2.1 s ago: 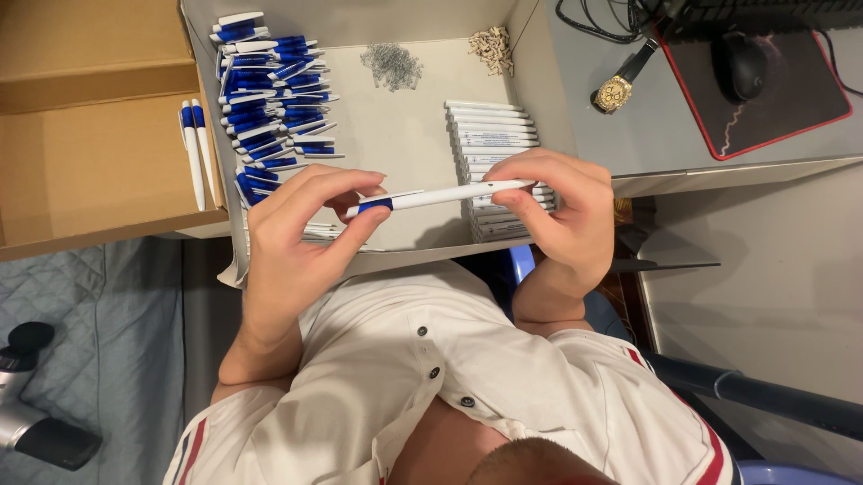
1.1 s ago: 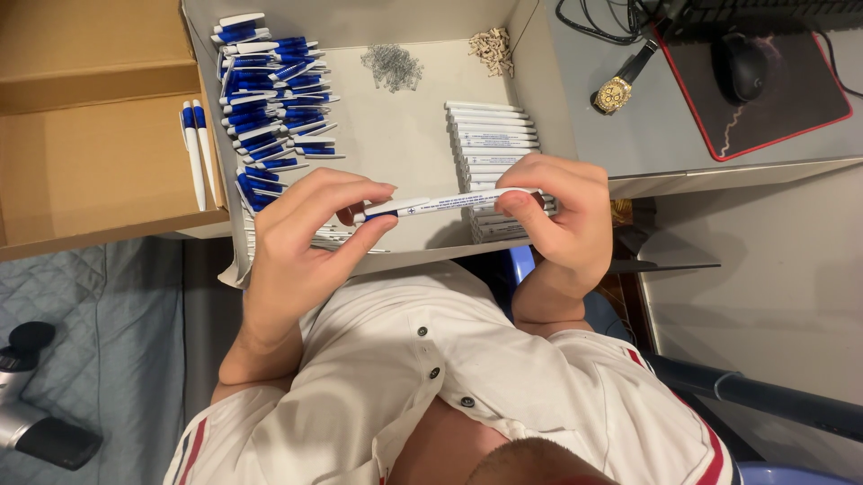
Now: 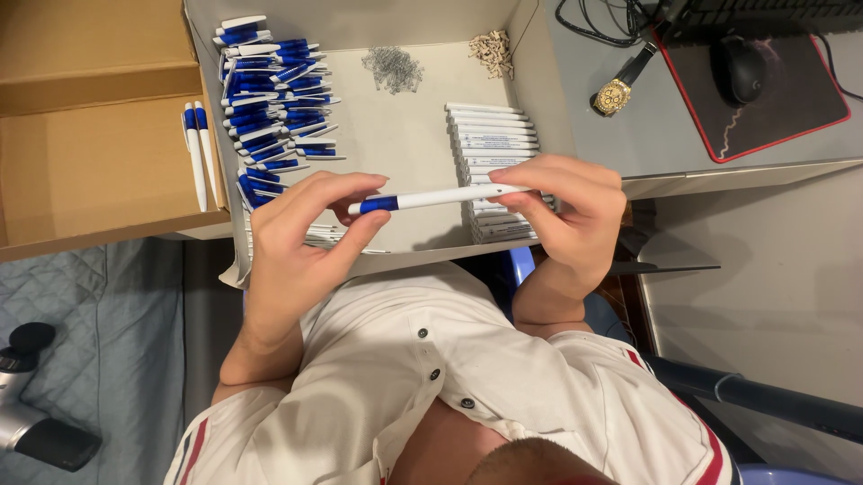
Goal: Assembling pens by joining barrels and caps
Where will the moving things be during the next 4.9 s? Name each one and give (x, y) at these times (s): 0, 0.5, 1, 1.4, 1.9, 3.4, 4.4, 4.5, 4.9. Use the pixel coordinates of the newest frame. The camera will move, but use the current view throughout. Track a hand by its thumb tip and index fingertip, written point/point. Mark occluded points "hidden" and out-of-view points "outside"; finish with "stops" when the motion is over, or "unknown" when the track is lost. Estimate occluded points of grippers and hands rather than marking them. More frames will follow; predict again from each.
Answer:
white pen with blue cap: (442, 197) (443, 195) (438, 198) (339, 202) (63, 179) (187, 162) (188, 145) stops
left hand: (383, 209)/(384, 182) (378, 202)/(384, 189) (372, 202)/(373, 191) (269, 205)/(243, 191) outside/(13, 149) (180, 138)/(174, 131) (334, 200)/(335, 194) (343, 222)/(340, 217) (339, 252)/(336, 246)
right hand: (499, 189)/(494, 181) (497, 184)/(494, 178) (492, 189)/(487, 181) (503, 182)/(492, 192) (520, 173)/(507, 188) (514, 176)/(501, 194) (501, 165)/(494, 172) (492, 167)/(484, 177) (487, 171)/(480, 178)

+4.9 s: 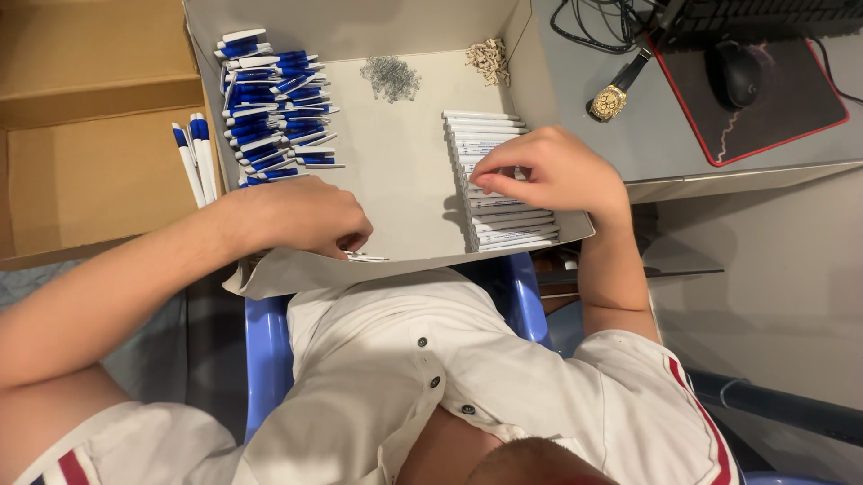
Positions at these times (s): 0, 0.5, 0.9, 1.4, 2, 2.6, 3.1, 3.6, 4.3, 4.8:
thin white ink refill: hidden hidden hidden (386, 210) (461, 151) (472, 175) stops
left hand: (339, 259)/(336, 252) (343, 258)/(336, 255) (346, 258)/(337, 252) (413, 194)/(400, 195) (456, 99)/(450, 108) (352, 69)/(356, 70) (338, 78)/(355, 76) (334, 79)/(359, 65) (343, 60)/(360, 46) (342, 42)/(358, 31)

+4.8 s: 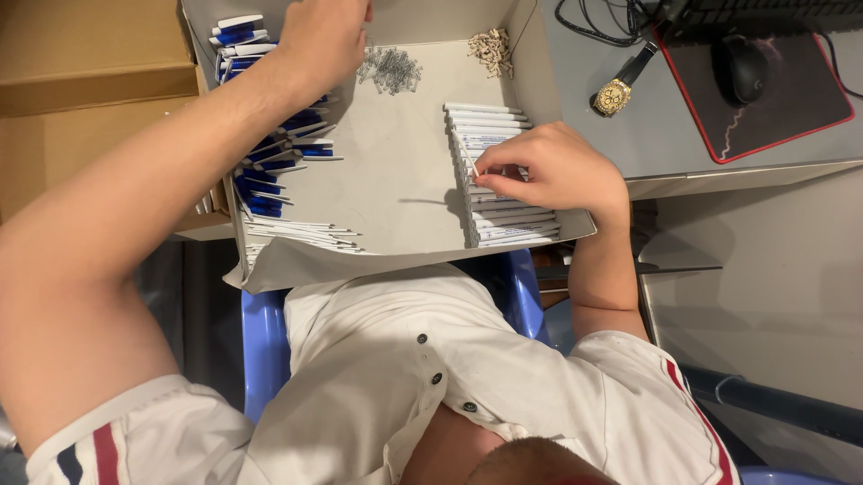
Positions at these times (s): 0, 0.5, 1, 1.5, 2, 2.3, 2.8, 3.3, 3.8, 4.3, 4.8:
thin white ink refill: (475, 171) (475, 171) (473, 139) (461, 169) (474, 204) (475, 208) (457, 219) (436, 251) (408, 243) (368, 239) (375, 236)
small metal spring: hidden hidden hidden hidden (410, 191) (412, 200) (415, 217) (418, 231) (420, 243) (407, 246) (400, 233)
white pen barrel: (481, 108) (481, 108) (481, 108) (481, 108) (481, 108) (481, 108) (481, 108) (481, 108) (471, 105) (468, 103) (466, 95)
left hand: (343, 30)/(360, 18) (340, 14)/(343, 25) (352, 50)/(384, 35) (398, 158)/(394, 148) (401, 199)/(407, 184) (397, 210)/(407, 194) (423, 241)/(430, 224) (441, 248)/(438, 240) (402, 248)/(409, 234) (372, 243)/(400, 232) (378, 235)/(384, 225)
right hand: (483, 176)/(484, 182) (483, 176)/(484, 181) (497, 166)/(500, 173) (504, 185)/(524, 200) (501, 201)/(524, 211) (499, 204)/(524, 214) (484, 211)/(491, 216) (456, 192)/(438, 181) (483, 103)/(481, 101) (479, 96)/(477, 100) (484, 92)/(481, 90)

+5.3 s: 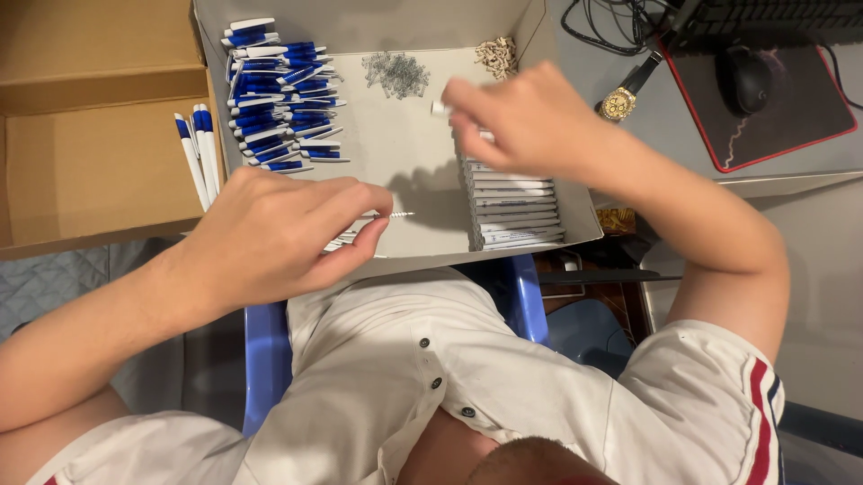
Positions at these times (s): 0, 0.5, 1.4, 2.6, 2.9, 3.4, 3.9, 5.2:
thin white ink refill: (369, 216) (398, 218) hidden hidden hidden hidden hidden hidden
white pen barrel: (461, 112) (459, 217) (445, 218) (392, 196) (393, 199) (394, 197) (394, 199) hidden
left hand: (370, 210)/(372, 211) (384, 207)/(380, 213) (421, 216)/(382, 225) (379, 195)/(389, 205) (379, 195)/(389, 208) (379, 197)/(395, 207) (377, 200)/(395, 207) (415, 198)/(400, 203)
right hand: (465, 119)/(456, 109) (452, 220)/(422, 206) (447, 123)/(447, 133) (492, 51)/(490, 57) (498, 50)/(494, 61) (499, 50)/(491, 55) (467, 62)/(474, 54) (476, 92)/(480, 91)

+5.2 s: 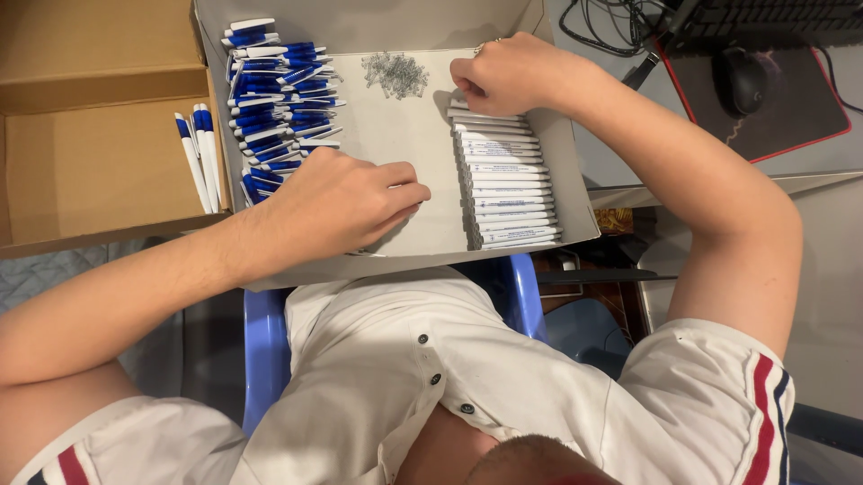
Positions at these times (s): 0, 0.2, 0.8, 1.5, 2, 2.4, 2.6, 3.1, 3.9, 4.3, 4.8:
white pen barrel: hidden hidden (411, 192) (410, 194) (414, 200) (417, 204) (422, 202) (419, 200) (418, 196) (417, 196) (458, 158)
small cream plastic pen insert: hidden hidden (441, 174) (420, 194) (420, 199) hidden hidden hidden hidden hidden hidden
blue pen cap with white clip: (321, 150) (321, 150) (321, 150) (321, 150) (321, 150) (321, 150) (321, 150) (321, 150) (329, 155) (336, 157) (369, 152)
left hand: (415, 196)/(399, 201) (414, 195)/(400, 198) (415, 197)/(413, 193) (404, 202)/(414, 200) (409, 206)/(410, 207) (407, 204)/(410, 202) (384, 192)/(380, 183) (311, 133)/(296, 136) (310, 155)/(311, 155) (322, 151)/(324, 150) (366, 154)/(359, 145)
right hand: (475, 92)/(480, 90) (479, 87)/(484, 88) (452, 168)/(435, 171) (429, 191)/(421, 196) (426, 191)/(419, 198) (427, 189)/(430, 195) (431, 183)/(437, 191) (427, 183)/(428, 180) (429, 183)/(413, 170) (425, 187)/(411, 177) (432, 162)/(410, 154)

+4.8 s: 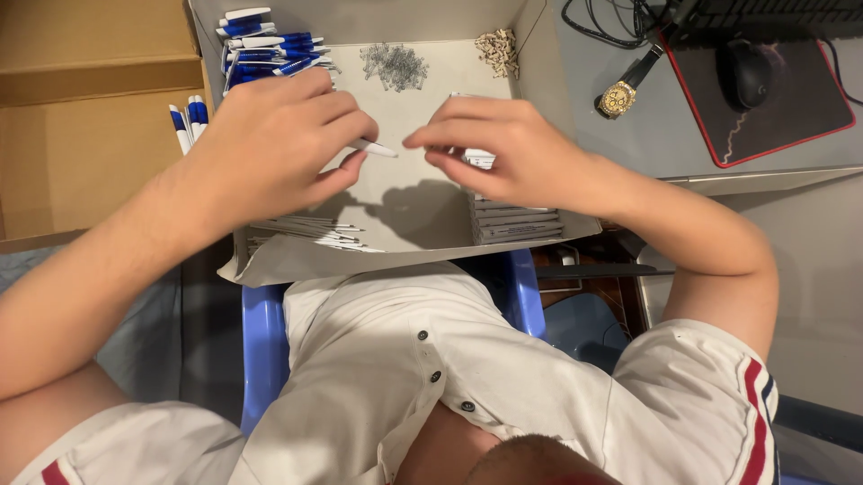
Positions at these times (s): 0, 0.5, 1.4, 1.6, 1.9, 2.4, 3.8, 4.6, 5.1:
white pen barrel: (456, 152) (480, 154) (476, 166) (478, 161) (478, 169) (467, 180) (472, 194) stops
blue pen cap with white clip: (364, 145) (401, 152) (400, 170) (410, 167) (404, 174) (415, 189) (390, 205) stops
left hand: (362, 147)/(355, 139) (376, 133)/(387, 146) (400, 159)/(398, 170) (410, 175)/(408, 160) (412, 185)/(407, 165) (422, 198)/(419, 183) (396, 209)/(417, 177) (407, 211)/(428, 181) (410, 207)/(423, 189)
right hand: (430, 157)/(407, 148) (433, 160)/(417, 142) (424, 176)/(416, 161) (428, 168)/(423, 155) (425, 181)/(419, 159) (418, 201)/(432, 164) (511, 184)/(500, 195) (515, 179)/(516, 218) (528, 184)/(511, 220)

